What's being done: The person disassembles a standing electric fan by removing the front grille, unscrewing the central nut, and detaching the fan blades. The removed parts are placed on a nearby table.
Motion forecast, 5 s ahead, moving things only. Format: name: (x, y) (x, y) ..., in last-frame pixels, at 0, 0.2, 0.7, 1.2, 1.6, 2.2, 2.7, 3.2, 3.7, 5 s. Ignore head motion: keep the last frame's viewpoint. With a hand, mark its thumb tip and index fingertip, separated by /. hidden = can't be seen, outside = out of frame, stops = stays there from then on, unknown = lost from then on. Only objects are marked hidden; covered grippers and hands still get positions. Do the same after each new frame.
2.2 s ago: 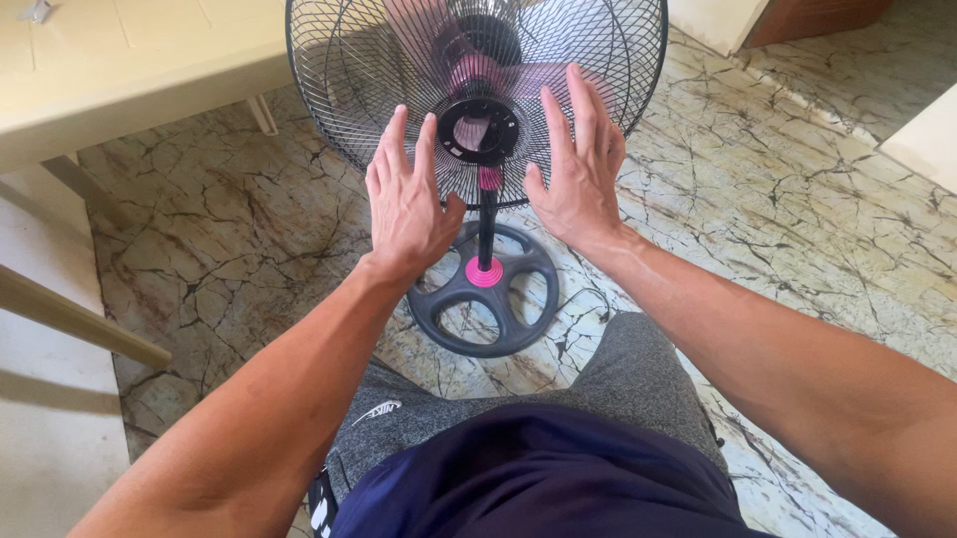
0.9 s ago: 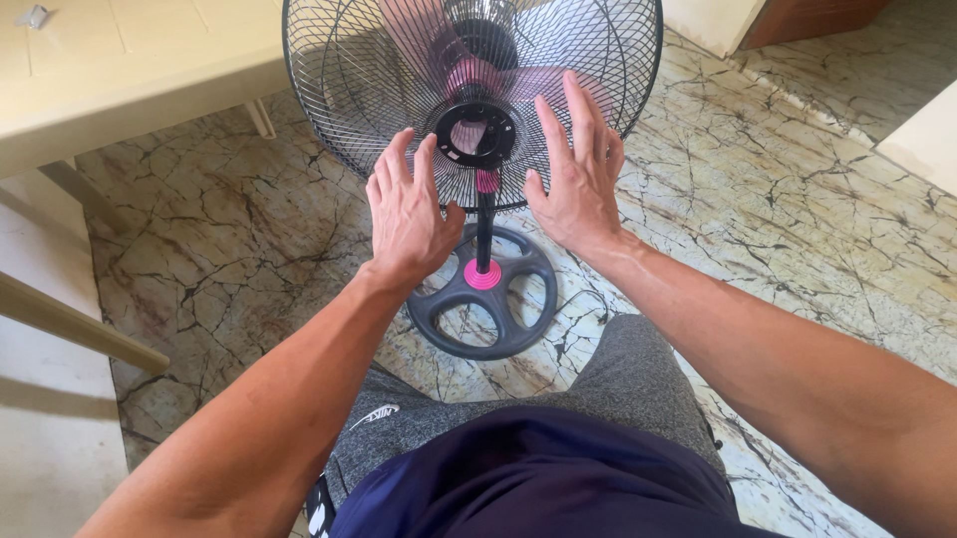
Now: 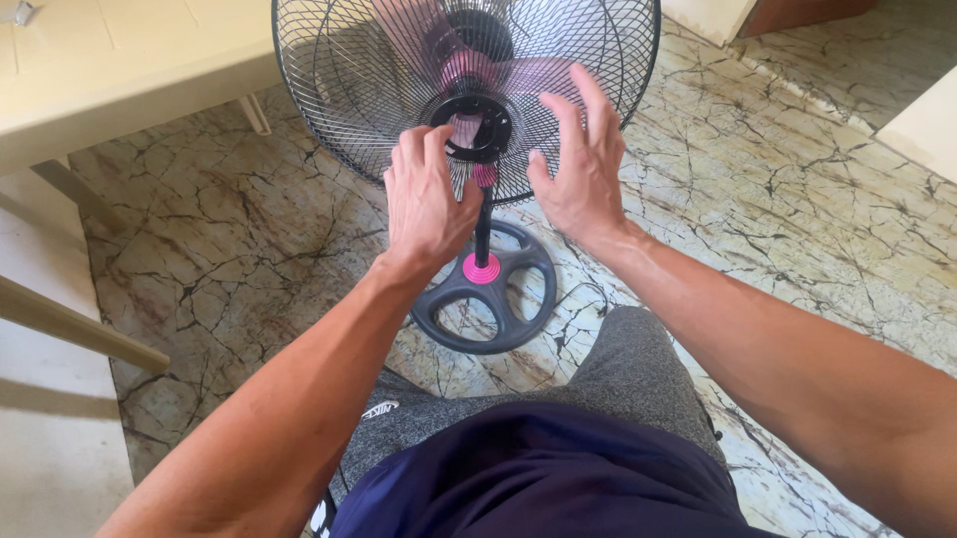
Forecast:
black wire front fan grille: (467, 102) (467, 102) (467, 102) (484, 76) (478, 78) (461, 87) (458, 77) (459, 84) stops
left hand: (470, 187)/(446, 125) (502, 165)/(492, 100) (576, 94)/(590, 4) (628, 36)/outside (625, 41)/outside (602, 104)/(664, 19) (607, 118)/outside (606, 120)/outside (605, 126)/outside (598, 120)/outside
right hand: (537, 155)/(547, 95) (565, 119)/(585, 66) (623, 35)/outside outside (677, 50)/(661, 49) (640, 154)/(621, 151) (624, 170)/(610, 174) (622, 164)/(606, 179) (616, 168)/(598, 182) (613, 192)/(599, 196)

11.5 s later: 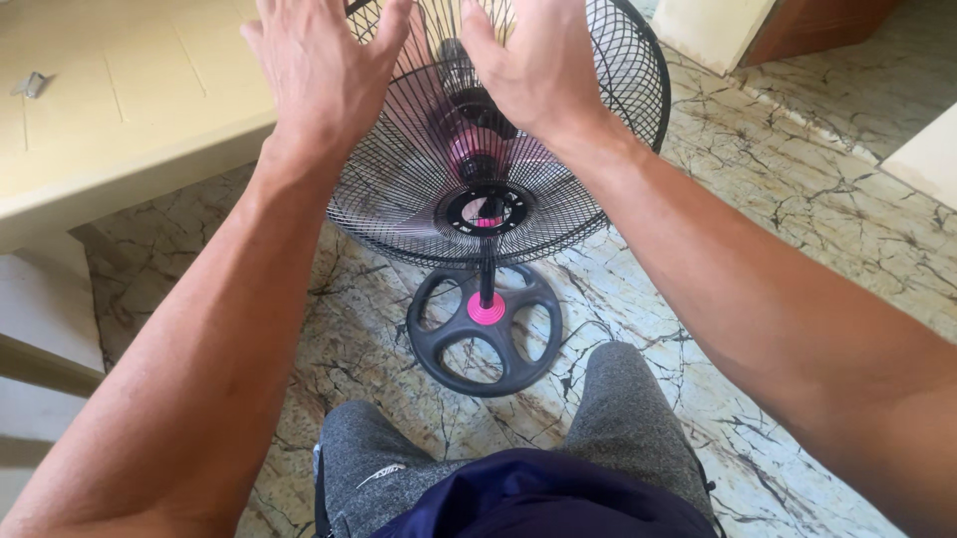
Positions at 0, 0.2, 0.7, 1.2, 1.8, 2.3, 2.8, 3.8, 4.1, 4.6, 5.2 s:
black wire front fan grille: (487, 157) (490, 160) (491, 161) (500, 151) (498, 177) (498, 180) (509, 179) (505, 172) (502, 171) (503, 171) (494, 168)
left hand: (403, 2)/outside (388, 12)/outside (386, 40)/outside (330, 177)/(324, 182) (375, 242)/(399, 238) (381, 249)/(403, 251) (393, 250)/(389, 244) (327, 196)/(346, 199) (320, 190)/(354, 201) (321, 190)/(351, 204) (312, 194)/(317, 200)
right hand: (483, 17)/(484, 2) (576, 30)/outside (677, 174)/(662, 176) (614, 233)/(583, 237) (504, 247)/(478, 252) (496, 267)/(484, 262) (495, 271)/(490, 262) (479, 272)/(474, 260) (476, 280)/(478, 265) (465, 276)/(459, 266) (638, 221)/(611, 226)

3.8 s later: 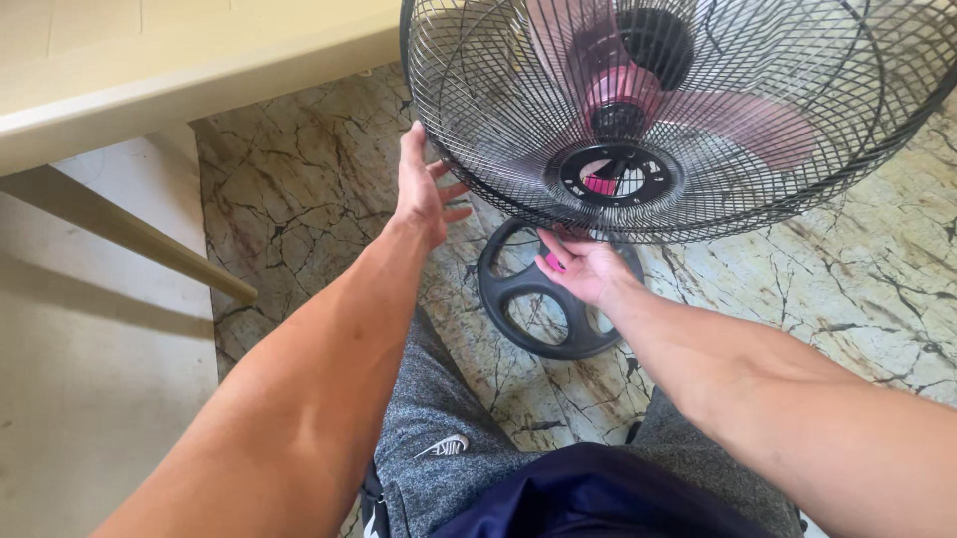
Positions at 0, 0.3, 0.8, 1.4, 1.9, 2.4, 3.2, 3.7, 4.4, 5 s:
black wire front fan grille: (628, 131) (624, 129) (625, 129) (619, 127) (613, 126) (606, 123) (626, 120) (629, 125) (617, 141) (609, 148)
left hand: (415, 129)/(433, 134) (408, 121)/(442, 136) (410, 121)/(438, 140) (399, 126)/(403, 131) (416, 129)/(407, 132) (428, 133)/(394, 128) (407, 136)/(421, 148) (394, 141)/(422, 147) (400, 164)/(406, 172) (393, 187)/(416, 189)
right hand: (563, 242)/(559, 226) (556, 247)/(562, 231) (545, 242)/(540, 229) (785, 222)/(739, 218) (760, 218)/(728, 219) (747, 217)/(731, 213) (762, 207)/(745, 206) (768, 205)/(746, 205) (780, 218)/(769, 215) (780, 241)/(776, 225)

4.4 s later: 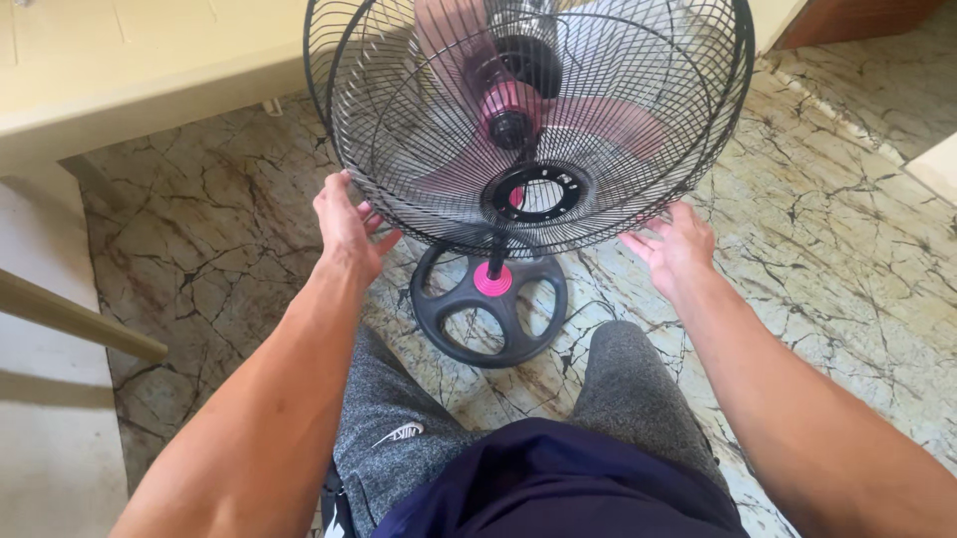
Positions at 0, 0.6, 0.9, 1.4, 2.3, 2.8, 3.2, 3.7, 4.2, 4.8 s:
black wire front fan grille: (535, 143) (533, 151) (526, 150) (503, 151) (487, 160) (340, 185) (144, 216) outside outside outside
left hand: (344, 175)/(348, 185) (338, 198)/(359, 200) (319, 167)/(345, 182) (270, 122)/(301, 148) (257, 170)/(292, 168) (148, 216)/(210, 199) (38, 248)/(119, 230) outside outside outside
right hand: (674, 202)/(665, 202) (675, 218)/(671, 208) (667, 227)/(667, 211) (645, 245)/(661, 209) (667, 230)/(670, 189) (534, 237)/(568, 191) (400, 240)/(452, 183) (294, 234)/(327, 154) (296, 159)/(310, 130) (304, 131)/(273, 84)

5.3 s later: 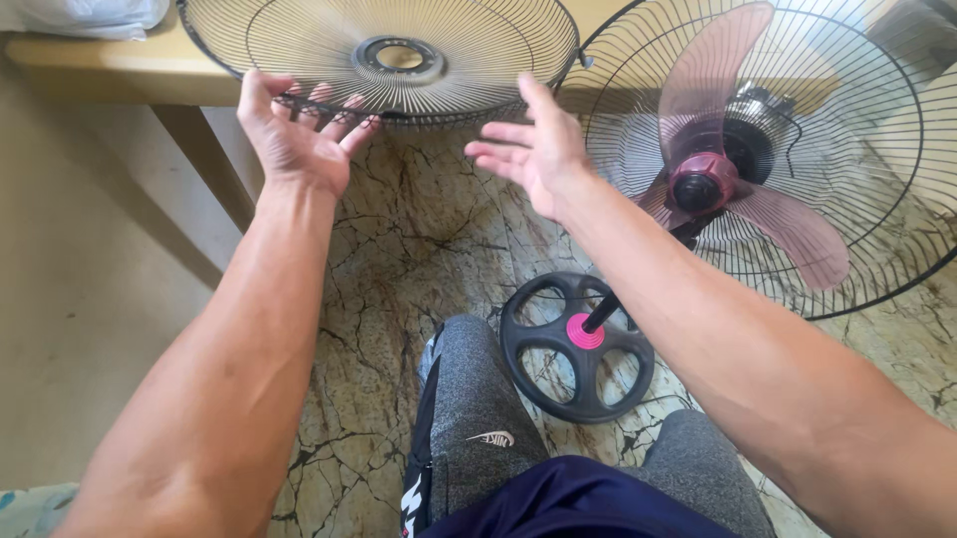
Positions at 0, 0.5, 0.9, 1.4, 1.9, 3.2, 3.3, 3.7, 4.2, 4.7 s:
black wire front fan grille: (389, 48) (412, 28) (440, 29) stops
pink three-blade fan propeller: (703, 182) (703, 182) (703, 182) (703, 182) (703, 182) (703, 182) (684, 183) (661, 179) (670, 186) (672, 208)
black central blade nut: (695, 191) (695, 191) (695, 191) (695, 191) (695, 191) (695, 191) (666, 192) (666, 194) (678, 202) (682, 222)
left hand: (284, 74)/(303, 69) (322, 42)/(336, 51) (385, 65)/(360, 52) (403, 63)/(366, 32) (418, 141)/(402, 119) (649, 202)/(621, 182) (667, 197)/(627, 179) (675, 197)/(629, 188) (681, 202)/(644, 203) (686, 225)/(646, 223)
right hand: (526, 80)/(537, 104) (507, 46)/(480, 86) (520, 24)/(522, 64) (516, 71)/(509, 77) (538, 135)/(531, 137) (788, 262)/(791, 239) (820, 260)/(824, 238) (866, 265)/(952, 240) (877, 285)/(874, 256) (893, 310)/(892, 275)

